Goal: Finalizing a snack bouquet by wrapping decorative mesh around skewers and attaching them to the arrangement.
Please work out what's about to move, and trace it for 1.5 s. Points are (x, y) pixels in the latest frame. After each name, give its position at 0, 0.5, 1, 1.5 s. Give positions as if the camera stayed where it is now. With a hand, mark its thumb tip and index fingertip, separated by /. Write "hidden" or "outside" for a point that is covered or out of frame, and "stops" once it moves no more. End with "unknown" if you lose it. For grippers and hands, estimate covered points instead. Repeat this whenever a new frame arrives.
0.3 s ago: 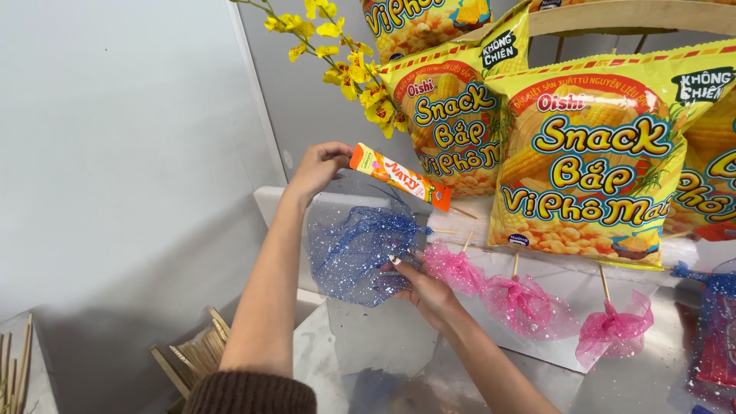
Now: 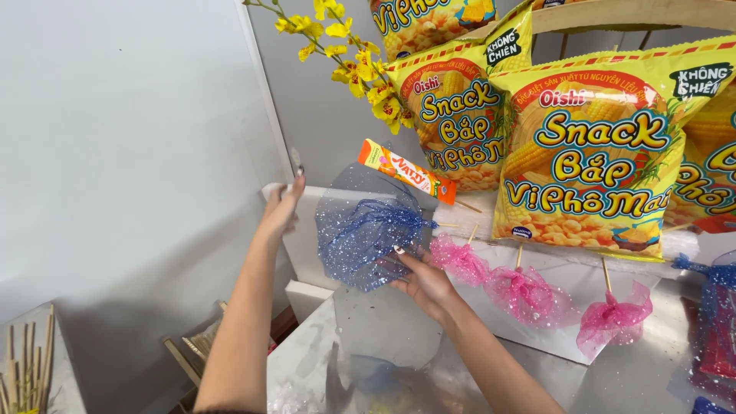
blue glitter mesh on a skewer: (368, 233) (360, 235) (342, 249) (342, 249)
left hand: (306, 171)/(286, 188) (319, 208)/(308, 194) (284, 240)/(284, 240) (355, 289)/(371, 312)
right hand: (398, 252)/(400, 250) (385, 272)/(404, 272) (432, 313)/(426, 327) (545, 385)/outside

